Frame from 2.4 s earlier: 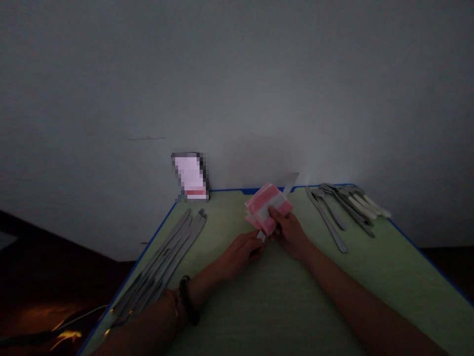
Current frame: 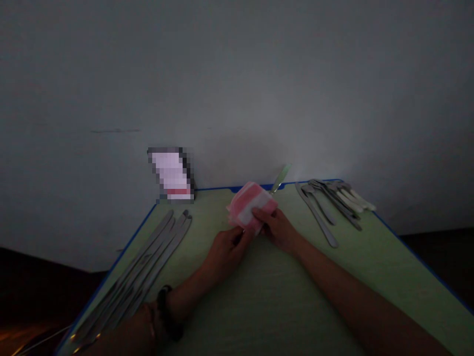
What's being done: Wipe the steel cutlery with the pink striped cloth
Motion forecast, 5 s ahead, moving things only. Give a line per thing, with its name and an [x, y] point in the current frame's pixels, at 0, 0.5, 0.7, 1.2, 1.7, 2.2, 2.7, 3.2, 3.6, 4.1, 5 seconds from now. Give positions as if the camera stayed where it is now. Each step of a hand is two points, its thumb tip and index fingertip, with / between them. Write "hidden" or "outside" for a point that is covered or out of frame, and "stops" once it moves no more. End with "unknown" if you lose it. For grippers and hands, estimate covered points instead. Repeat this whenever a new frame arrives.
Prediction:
pink striped cloth: [252, 206] [252, 205] [253, 204] [255, 203] [255, 203] [254, 205] [254, 204] [255, 205] [255, 204] [252, 208] [248, 215]
steel table knife: [255, 218] [256, 214] [257, 213] [258, 213] [259, 212] [258, 213] [258, 214] [259, 214] [263, 211] [259, 216] [261, 220]
left hand: [253, 230]/[249, 248] [254, 233]/[251, 244] [254, 232]/[252, 242] [255, 231]/[250, 247] [252, 231]/[250, 248] [250, 235]/[248, 250] [250, 236]/[247, 250] [249, 237]/[246, 251] [243, 226]/[250, 247] [254, 234]/[250, 250] [260, 245]/[255, 256]

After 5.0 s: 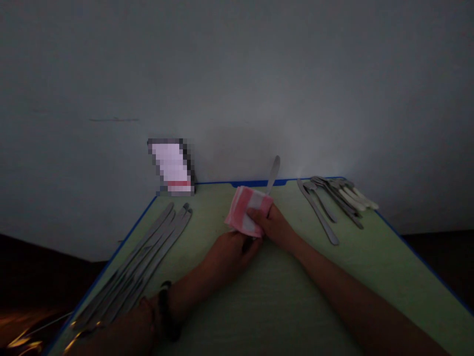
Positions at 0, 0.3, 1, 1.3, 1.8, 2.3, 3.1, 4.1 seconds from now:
steel table knife: [261, 216] [260, 218] [263, 219] [261, 218] [260, 218] [260, 218] [263, 219] [262, 229]
right hand: [249, 210]/[248, 208] [250, 211]/[250, 207] [261, 210]/[258, 208] [257, 213]/[254, 209] [251, 216]/[250, 209] [251, 215]/[249, 210] [258, 204]/[253, 204] [262, 200]/[254, 204]

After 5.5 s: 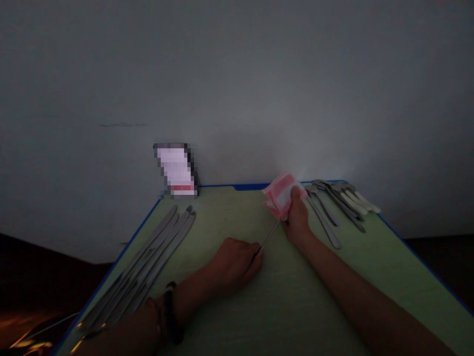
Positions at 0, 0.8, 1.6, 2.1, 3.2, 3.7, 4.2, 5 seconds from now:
pink striped cloth: [283, 195] [295, 190] [264, 205] hidden [256, 208] [278, 189] [292, 183] [273, 195]
steel table knife: [270, 233] [275, 234] [261, 233] [272, 229] [259, 219] [269, 220] [276, 226] [265, 230]
left hand: [264, 255]/[253, 266] [265, 258]/[255, 267] [260, 246]/[255, 257] [263, 252]/[252, 272] [256, 232]/[253, 252] [261, 247]/[253, 262] [261, 253]/[251, 274] [263, 239]/[257, 256]
right hand: [295, 189]/[280, 197] [311, 183]/[300, 186] [279, 194]/[270, 206] unknown

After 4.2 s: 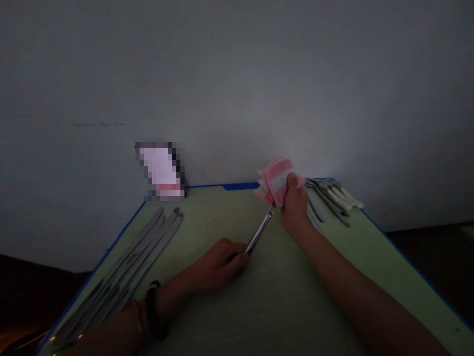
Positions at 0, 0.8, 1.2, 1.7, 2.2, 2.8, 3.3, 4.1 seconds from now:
pink striped cloth: [279, 182] [261, 194] [275, 189] [246, 215] [256, 226] stops
steel table knife: [264, 224] [253, 229] [247, 239] [236, 232] [236, 221] [295, 213] [299, 211] [299, 210]
left hand: [249, 252]/[239, 273] [251, 238]/[245, 255] [249, 240]/[243, 261] [238, 237]/[234, 255] [247, 227]/[246, 235] [245, 236]/[247, 239] [248, 242]/[255, 236] [249, 245]/[255, 236]
right hand: [293, 176]/[281, 184] [275, 186]/[267, 199] [282, 189]/[274, 199] [254, 205]/[254, 200] [249, 241]/[246, 244] [297, 220]/[289, 207] [308, 221]/[300, 208] [305, 220]/[299, 213]

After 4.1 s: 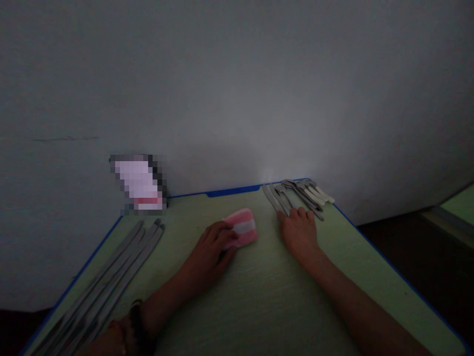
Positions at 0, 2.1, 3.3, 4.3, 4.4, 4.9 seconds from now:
pink striped cloth: [239, 227] [205, 217] [223, 212] [246, 197] [251, 188] [246, 195]
steel table knife: [126, 283] [133, 274] [178, 247] [221, 247] [224, 239] [214, 226]
left hand: [234, 248]/[239, 239] [144, 255]/[136, 265] [196, 224]/[197, 230] [226, 251]/[225, 262] [230, 241]/[228, 254] [218, 229]/[221, 235]
right hand: [285, 219]/[281, 214] [241, 237]/[231, 223] [248, 209]/[244, 211] [253, 205]/[256, 197] [253, 203]/[254, 196] [250, 203]/[251, 197]

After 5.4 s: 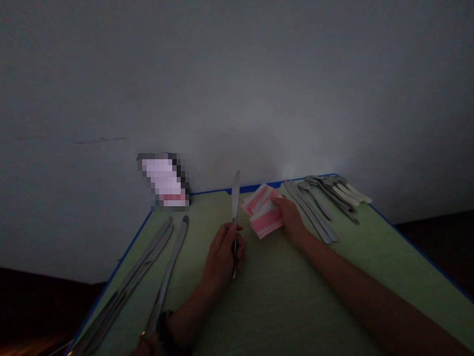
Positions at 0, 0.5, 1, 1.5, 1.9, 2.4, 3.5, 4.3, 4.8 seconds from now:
pink striped cloth: [264, 211] [270, 207] [264, 200] [254, 210] [266, 196] [263, 198] [273, 201] [257, 211] [264, 204]
steel table knife: [235, 225] [250, 230] [252, 229] [249, 229] [250, 230] [253, 228] [255, 235] [249, 228] [246, 226]
left hand: [237, 227]/[242, 231] [253, 236]/[258, 233] [254, 235]/[260, 238] [254, 236]/[258, 243] [252, 234]/[256, 240] [254, 234]/[258, 241] [257, 238]/[262, 251] [252, 232]/[256, 243] [248, 229]/[253, 239]
right hand: [273, 200]/[271, 203] [286, 194]/[274, 198] [270, 201]/[265, 202] [262, 209]/[256, 207] [280, 193]/[272, 189] [284, 192]/[273, 192] [283, 190]/[275, 190] [263, 202]/[257, 206] [273, 197]/[266, 192]

